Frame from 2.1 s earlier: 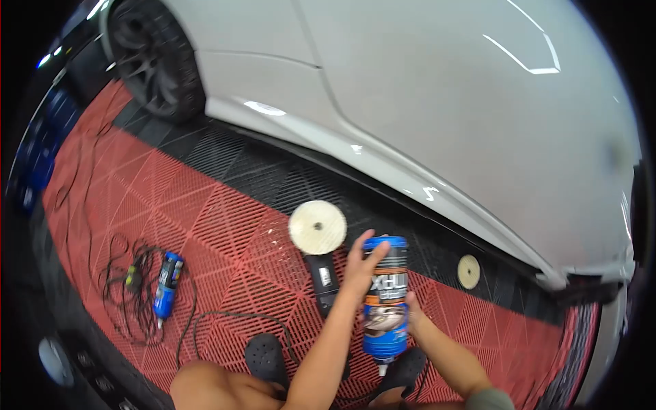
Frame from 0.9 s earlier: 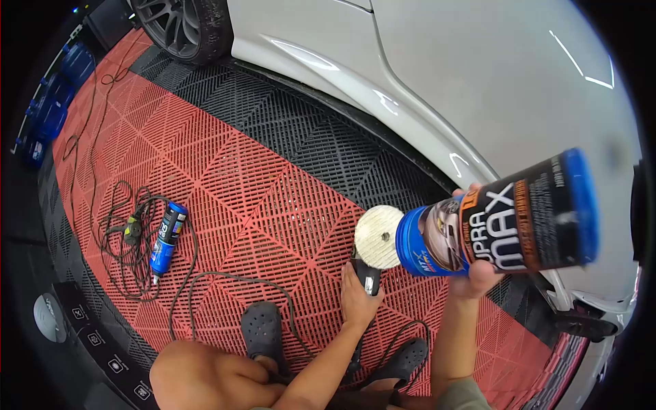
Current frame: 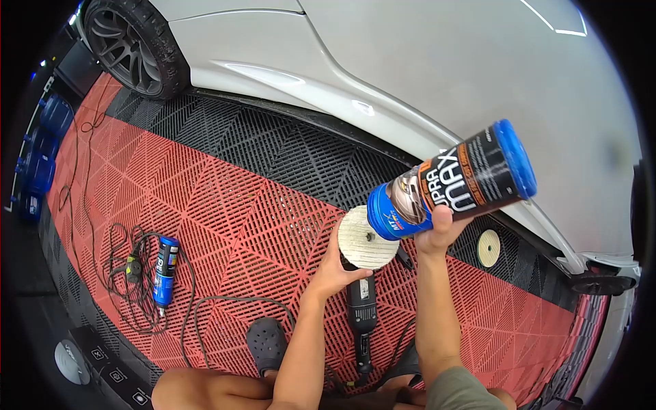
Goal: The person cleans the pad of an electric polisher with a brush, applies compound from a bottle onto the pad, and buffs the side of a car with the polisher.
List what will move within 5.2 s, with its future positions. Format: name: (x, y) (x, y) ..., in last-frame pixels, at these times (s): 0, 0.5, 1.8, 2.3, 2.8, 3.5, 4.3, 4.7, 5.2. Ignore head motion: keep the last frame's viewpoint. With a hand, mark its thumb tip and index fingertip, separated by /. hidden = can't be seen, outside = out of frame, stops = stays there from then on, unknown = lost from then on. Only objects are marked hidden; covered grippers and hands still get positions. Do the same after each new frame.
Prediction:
blue and black Supra Max compound bottle: (449, 184) (426, 173) (467, 179) (466, 186) (461, 186) (463, 202) (430, 205) (460, 210) (452, 212)
right hand: (439, 207)/(469, 162) (430, 187)/(446, 158) (477, 186)/(479, 161) (467, 191)/(477, 166) (464, 190)/(474, 165) (475, 212)/(466, 179) (441, 212)/(439, 182) (474, 217)/(462, 190) (460, 218)/(462, 190)

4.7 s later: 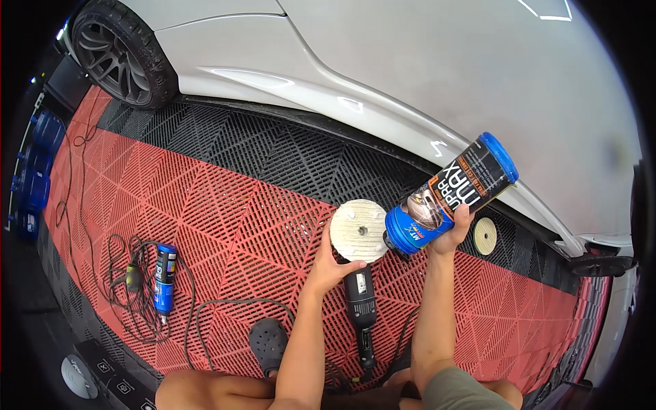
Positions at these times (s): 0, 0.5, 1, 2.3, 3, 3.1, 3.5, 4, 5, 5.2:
blue and black Supra Max compound bottle: (449, 196) (441, 198) (456, 192) (481, 384) (481, 384) (481, 384) (481, 384) (481, 384) (481, 384) hidden
black electric polisher with wool pad: (359, 282) (359, 283) (360, 283) (344, 243) (349, 251) (350, 251) (350, 248) (352, 238) (372, 147) (445, 148)
left hand: (365, 262)/(334, 216) (365, 262)/(332, 216) (365, 265)/(332, 218) (367, 265)/(326, 248) (369, 264)/(319, 253) stops
right hand: (465, 203)/(452, 178) (451, 206)/(451, 178) (464, 200)/(461, 169) (477, 325)/(483, 307) (417, 321)/(408, 290) (418, 334)/(405, 310) (416, 308)/(406, 280) unknown

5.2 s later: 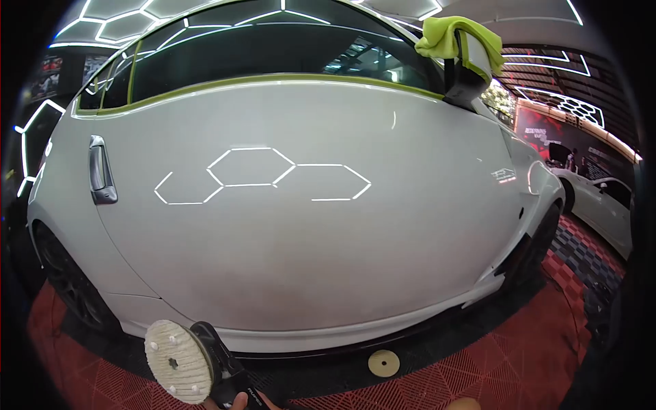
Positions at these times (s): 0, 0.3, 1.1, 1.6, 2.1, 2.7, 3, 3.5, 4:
black electric polisher with wool pad: (217, 376) (245, 362) (452, 229) (450, 239) (441, 212) (409, 129) (379, 130) (375, 133) (444, 155)
left hand: (244, 392)/(214, 375) (283, 387)/(249, 371) (498, 259)/(468, 236) (481, 278)/(450, 259) (457, 251)/(443, 219) (406, 115)/(414, 130) (366, 124)/(392, 139) (362, 124)/(384, 140) (449, 155)/(446, 163)
right hand: outside/(252, 388) outside/(287, 376) (515, 344)/(462, 333) (441, 370)/(461, 319) (412, 360)/(456, 294) (394, 265)/(436, 209) (375, 250)/(416, 192) (377, 233)/(407, 185) (451, 257)/(469, 208)

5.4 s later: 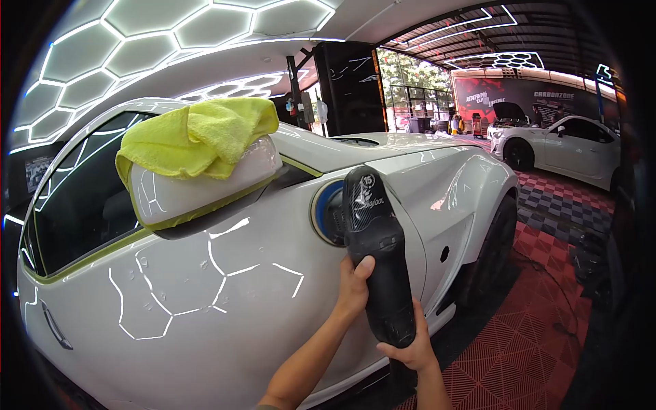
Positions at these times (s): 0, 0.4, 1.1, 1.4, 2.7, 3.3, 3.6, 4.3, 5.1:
black electric polisher with wool pad: (374, 244) (421, 248) (442, 293) (410, 305) (224, 386) (160, 373) (187, 362) (358, 319) (417, 292)
left hand: (368, 253)/(376, 245) (424, 246)/(422, 245) (445, 316)/(435, 294) (409, 335)/(401, 308) outside/(235, 383) (135, 396)/(163, 357) (156, 382)/(198, 345) (336, 336)/(359, 309) (435, 302)/(422, 289)
right hand: (375, 344)/(399, 294) (411, 338)/(426, 300) (405, 373)/(420, 344) (380, 386)/(405, 351) outside/(268, 405) outside/(213, 390) outside/(248, 383) (362, 400)/(387, 351) (414, 372)/(413, 342)

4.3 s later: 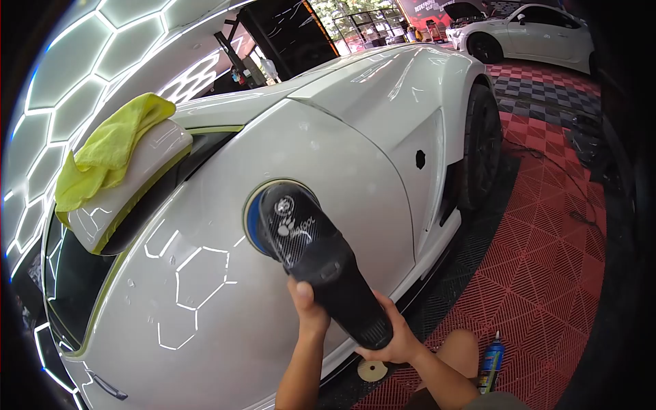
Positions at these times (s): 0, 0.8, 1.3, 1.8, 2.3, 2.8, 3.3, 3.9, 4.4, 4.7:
black electric polisher with wool pad: (320, 261) (390, 211) (392, 214) (395, 216) (409, 206) (411, 206) (414, 206) (358, 258) (305, 305) (263, 342)
left hand: (288, 288)/(322, 249) (409, 217)/(393, 205) (409, 218)/(393, 207) (414, 225)/(397, 211) (426, 215)/(408, 201) (429, 219)/(408, 204) (428, 218)/(410, 207) (373, 267)/(326, 230) (284, 317)/(263, 293) (229, 363)/(208, 344)
right hand: (357, 349)/(368, 288) (413, 303)/(408, 266) (427, 294)/(413, 266) (427, 297)/(415, 268) (405, 298)/(412, 284) (410, 288)/(415, 276) (414, 289)/(417, 278) (367, 336)/(381, 312) (331, 366)/(336, 340) (310, 388)/(310, 362)

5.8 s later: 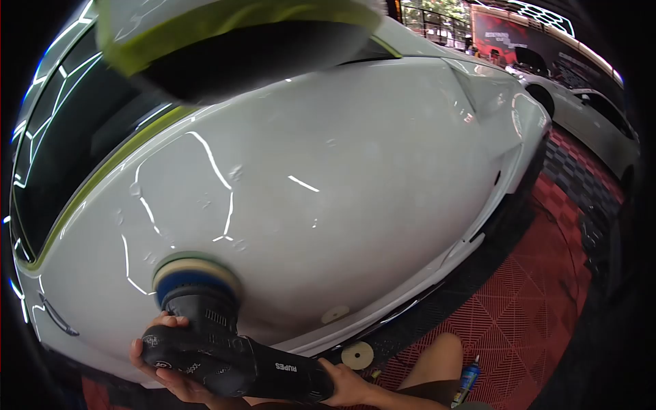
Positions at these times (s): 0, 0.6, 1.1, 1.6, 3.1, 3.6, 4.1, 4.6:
black electric polisher with wool pad: (228, 354) (418, 252) (504, 205) (480, 219) (419, 223) (509, 181) (506, 139) (488, 137)
left hand: (160, 375)/(135, 329) (462, 228)/(436, 178) (532, 163)/(529, 139) (500, 169)/(489, 135) (411, 142)/(385, 95) (519, 117)/(510, 95) (505, 65)/(492, 47) (485, 55)/(467, 33)
right hand: (312, 395)/(314, 361) (422, 338)/(417, 304) (473, 290)/(473, 282) (467, 318)/(463, 299) (437, 334)/(436, 310) (496, 278)/(492, 255) (508, 240)/(505, 228) (495, 247)/(492, 235)

